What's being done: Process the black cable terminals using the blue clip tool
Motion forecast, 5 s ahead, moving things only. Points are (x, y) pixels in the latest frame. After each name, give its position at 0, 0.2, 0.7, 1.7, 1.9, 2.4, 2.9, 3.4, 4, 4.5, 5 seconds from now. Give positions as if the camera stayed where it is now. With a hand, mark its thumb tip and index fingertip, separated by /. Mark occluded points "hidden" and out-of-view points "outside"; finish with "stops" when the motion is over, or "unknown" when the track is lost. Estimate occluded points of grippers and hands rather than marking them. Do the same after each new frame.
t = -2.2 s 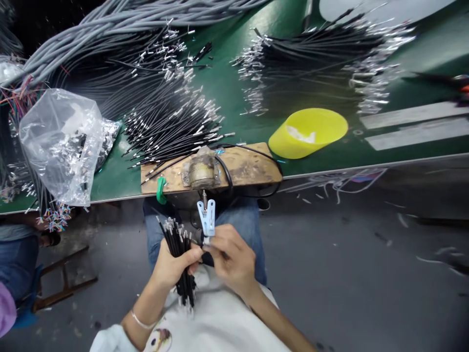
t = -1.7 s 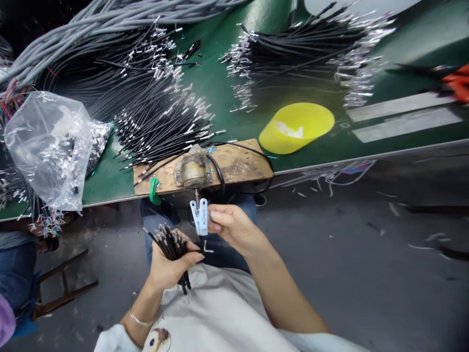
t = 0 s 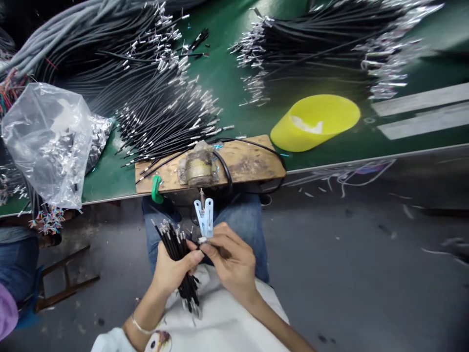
bundle of short black cables: (182, 261) (184, 263) (188, 263) (180, 257) (183, 261) (176, 257) (175, 246) (177, 254) (188, 266) (198, 263) (185, 264)
left hand: (206, 251)/(197, 256) (206, 252)/(199, 263) (215, 253)/(201, 264) (205, 247)/(201, 252) (204, 246)/(201, 258) (206, 257)/(207, 261) (202, 239)/(202, 241) (202, 246)/(201, 248) (207, 250)/(204, 259) (253, 270)/(210, 260) (200, 243)/(199, 255)
right hand: (202, 239)/(204, 253) (205, 240)/(197, 250) (205, 238)/(209, 252) (211, 238)/(206, 244) (205, 241)/(204, 244) (210, 221)/(208, 231) (209, 200)/(191, 214) (226, 208)/(210, 215) (207, 236)/(206, 248) (203, 235)/(202, 243) (210, 237)/(205, 242)

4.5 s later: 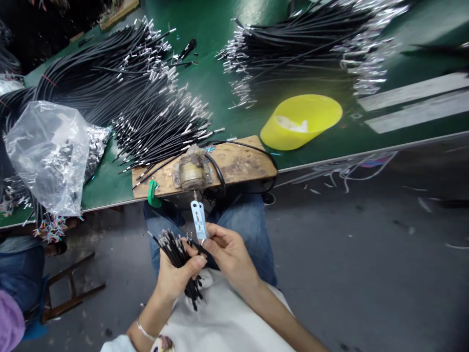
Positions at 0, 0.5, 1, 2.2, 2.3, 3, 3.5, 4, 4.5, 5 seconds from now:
bundle of short black cables: (183, 264) (183, 268) (176, 258) (176, 257) (176, 257) (171, 251) (172, 249) (175, 253) (175, 257) (181, 261)
left hand: (234, 268)/(195, 261) (196, 246)/(197, 258) (197, 248)/(195, 256) (204, 254)/(201, 257) (204, 255)/(202, 256) (198, 242)/(196, 245) (198, 242)/(198, 246) (176, 230)/(177, 233) (186, 239)/(185, 247) (192, 243)/(190, 245)
right hand: (198, 237)/(198, 246) (206, 240)/(200, 245) (197, 245)/(203, 251) (204, 242)/(199, 252) (202, 241)/(200, 251) (198, 203)/(185, 215) (211, 196)/(186, 210) unknown

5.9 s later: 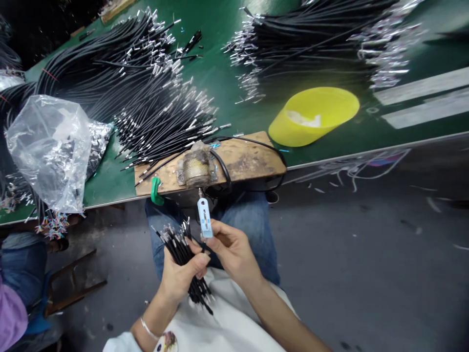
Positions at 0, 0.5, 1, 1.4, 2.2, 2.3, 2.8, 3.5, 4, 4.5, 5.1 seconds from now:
bundle of short black cables: (188, 264) (179, 258) (162, 263) (172, 255) (176, 251) (175, 254) (186, 261) (186, 264) (190, 267) (184, 258) (180, 252)
left hand: (212, 251)/(195, 253) (202, 258)/(196, 256) (176, 259)/(187, 260) (198, 254)/(193, 254) (203, 245)/(199, 246) (203, 248)/(198, 248) (206, 256)/(199, 254) (197, 240)/(193, 249) (200, 243)/(199, 256) (209, 249)/(206, 255) (205, 243)/(202, 247)
right hand: (204, 233)/(206, 243) (207, 247)/(203, 247) (199, 251)/(198, 236) (195, 243)/(196, 248) (218, 196)/(199, 210) (219, 206)/(207, 214) (200, 239)/(200, 252) (203, 230)/(199, 239) (201, 236)/(203, 247) (209, 242)/(203, 249) (204, 196)/(187, 210)

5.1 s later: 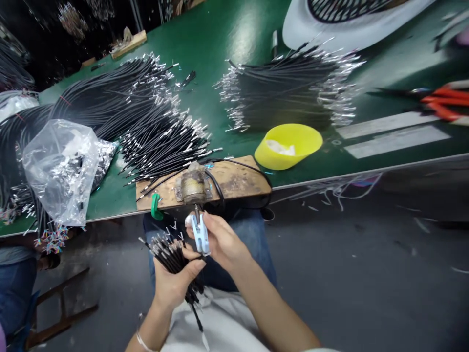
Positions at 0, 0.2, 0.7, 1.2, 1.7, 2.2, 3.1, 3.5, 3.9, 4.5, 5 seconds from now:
bundle of short black cables: (179, 267) (180, 267) (184, 274) (183, 282) (187, 282) (188, 281) (176, 271) (184, 279) (185, 281) (178, 273) (179, 265)
left hand: (203, 258)/(200, 262) (202, 255)/(202, 261) (223, 277)/(204, 276) (204, 265)/(197, 268) (200, 267)/(200, 276) (207, 267)/(199, 272) (197, 258)/(197, 263) (199, 257)/(201, 271) (196, 256)/(197, 269) (205, 270)/(198, 271) (202, 255)/(199, 261)
right hand: (201, 212)/(186, 225) (207, 209)/(190, 227) (196, 256)/(197, 260) (197, 255)/(206, 271) (209, 259)/(202, 266) (202, 253)/(203, 262) (207, 250)/(208, 261) (209, 250)/(203, 253) (207, 253)/(208, 259) (208, 228)/(202, 235) (208, 210)/(188, 226)

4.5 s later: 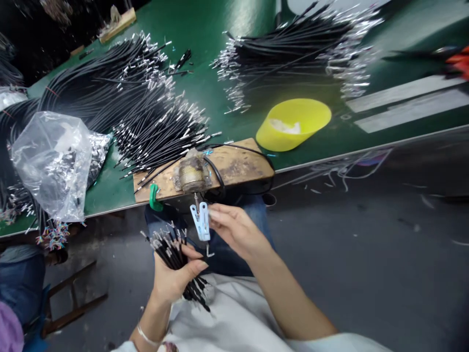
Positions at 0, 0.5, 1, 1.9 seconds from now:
bundle of short black cables: (179, 262) (179, 255) (186, 265) (192, 275)
left hand: (206, 258)/(199, 259) (202, 243)/(200, 249) (207, 257)/(207, 259) (198, 248)/(203, 264)
right hand: (207, 216)/(202, 224) (206, 197)/(187, 216) (200, 241)/(202, 247) (203, 244)/(201, 250)

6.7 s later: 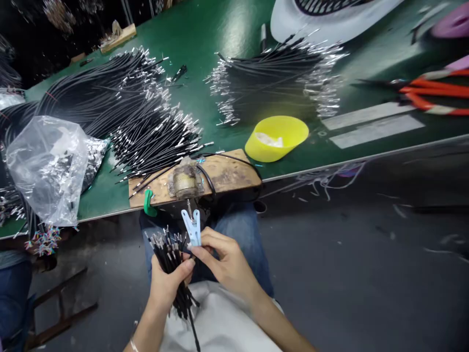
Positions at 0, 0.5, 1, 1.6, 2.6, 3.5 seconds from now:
right hand: (192, 245)/(194, 258) (195, 243)/(194, 261) (195, 242)/(197, 255) (198, 233)/(199, 240) (196, 209)/(177, 226) (199, 240)/(182, 236)

